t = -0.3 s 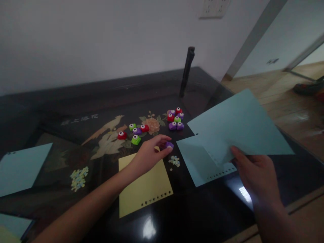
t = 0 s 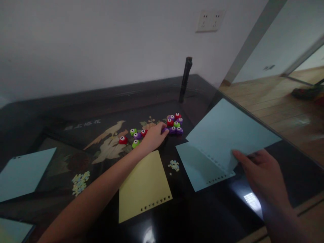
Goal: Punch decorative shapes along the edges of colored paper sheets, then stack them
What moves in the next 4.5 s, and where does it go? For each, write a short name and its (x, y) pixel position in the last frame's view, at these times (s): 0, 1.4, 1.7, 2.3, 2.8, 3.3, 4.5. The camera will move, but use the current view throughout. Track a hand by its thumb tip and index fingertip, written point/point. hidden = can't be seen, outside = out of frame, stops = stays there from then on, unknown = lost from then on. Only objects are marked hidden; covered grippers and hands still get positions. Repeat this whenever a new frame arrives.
light blue punched paper sheet: hidden (204, 161) (203, 161) (203, 161) (203, 162) (203, 162) (194, 167)
left hand: (168, 131)/(167, 129) (180, 146)/(182, 143) (179, 146)/(181, 144) (179, 147)/(181, 145) (179, 148)/(182, 145) (179, 147)/(181, 145) (128, 173)/(130, 163)

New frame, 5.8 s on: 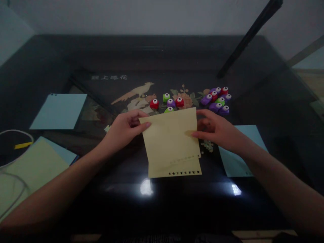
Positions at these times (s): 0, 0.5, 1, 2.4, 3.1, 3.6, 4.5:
yellow punched paper sheet: (170, 138) (173, 132) (171, 146) (170, 140) (165, 129) (176, 122) (185, 110)
red craft punch: (180, 103) (180, 103) (180, 103) (202, 106) (209, 124) (235, 133) (220, 142)
left hand: (152, 125)/(150, 122) (152, 122)/(151, 124) (162, 150)/(159, 155) (164, 146)/(154, 158) (161, 138)/(160, 136) (178, 139)/(173, 138) (185, 130)/(181, 139)
right hand: (190, 134)/(187, 119) (193, 135)/(187, 132) (190, 141)/(190, 142) (196, 110)/(196, 107) (201, 127)/(200, 125) (225, 139)/(222, 130) (217, 147)/(212, 136)

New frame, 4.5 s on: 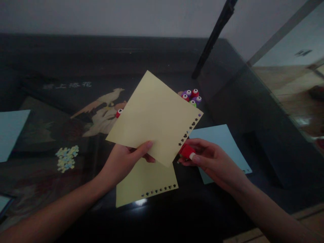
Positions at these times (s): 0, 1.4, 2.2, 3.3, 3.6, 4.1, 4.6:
left hand: (153, 143)/(150, 153) (153, 150)/(153, 162) (156, 154)/(157, 168) (157, 154)/(157, 170) stops
right hand: (187, 157)/(183, 144) (182, 160)/(181, 149) (181, 161)/(181, 149) (181, 160)/(181, 151) (181, 160)/(182, 152) (181, 160)/(182, 153) (181, 160)/(183, 154)

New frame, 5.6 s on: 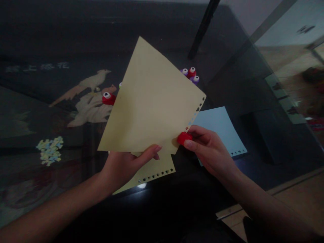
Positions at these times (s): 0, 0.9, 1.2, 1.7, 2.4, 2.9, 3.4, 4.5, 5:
yellow punched paper sheet: (150, 103) (151, 95) (151, 96) (153, 97) (143, 94) (147, 101) (140, 100) (154, 105) (159, 106)
red craft punch: (184, 139) (186, 138) (186, 138) (186, 138) (191, 132) (194, 133) (208, 116) (203, 90) (203, 90)
left hand: (158, 145)/(155, 160) (152, 141)/(153, 157) (152, 140)/(153, 157) (153, 142)/(153, 159) (148, 137)/(149, 155) (149, 137)/(150, 154) (144, 128)/(143, 144) (152, 137)/(153, 151) (152, 140)/(153, 157)
right hand: (182, 143)/(181, 133) (184, 146)/(184, 131) (185, 145)/(184, 131) (185, 143)/(184, 132) (192, 134)/(187, 124) (198, 129)/(188, 127) (201, 121)/(197, 108) (184, 139)/(187, 140) (181, 142)/(185, 144)

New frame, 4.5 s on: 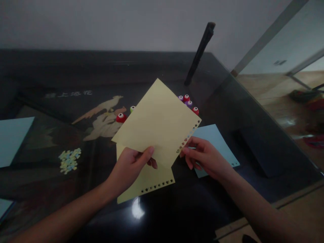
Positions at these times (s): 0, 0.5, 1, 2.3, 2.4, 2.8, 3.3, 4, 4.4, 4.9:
yellow punched paper sheet: (157, 124) (160, 124) (161, 124) (170, 132) (170, 130) (171, 131) (174, 133) (176, 132) (176, 131) (200, 129)
left hand: (154, 148)/(155, 161) (155, 151)/(155, 166) (157, 151)/(156, 164) (168, 157)/(167, 157) (168, 156)/(167, 157) (168, 153)/(167, 158) (170, 154)/(170, 158) (171, 151)/(171, 157) (173, 157)/(172, 163) (172, 154)/(171, 155)
right hand: (180, 150)/(183, 152) (178, 153)/(182, 155) (178, 155)/(181, 158) (171, 152)/(175, 155) (172, 152)/(175, 155) (173, 152)/(175, 157) (174, 153)/(178, 157) (175, 151)/(179, 156) (180, 145)/(182, 150) (207, 136)/(208, 131)

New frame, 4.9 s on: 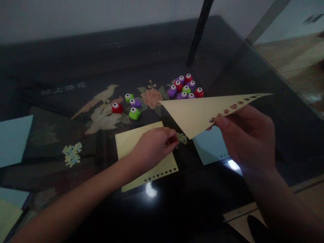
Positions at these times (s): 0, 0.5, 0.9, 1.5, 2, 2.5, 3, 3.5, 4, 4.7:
yellow punched paper sheet: (204, 112) (208, 111) (208, 111) (223, 108) (197, 115) (192, 118) (212, 114) (219, 134) (216, 134) (216, 135)
left hand: (174, 142)/(173, 143) (173, 140)/(174, 139) (173, 141)/(177, 139) (178, 133)/(176, 135) (162, 108)/(165, 104) (164, 113)/(163, 107) (183, 105)/(180, 99) (193, 124)/(193, 117) (191, 125)/(192, 121) (191, 125)/(192, 124)
right hand: (212, 119)/(214, 113) (215, 120)/(217, 114) (215, 120)/(217, 115) (230, 120)/(232, 113) (210, 147)/(206, 139) (219, 122)/(214, 115) (239, 115)/(236, 106) (240, 134)/(241, 123) (235, 136)/(235, 127) (235, 137)/(234, 129)

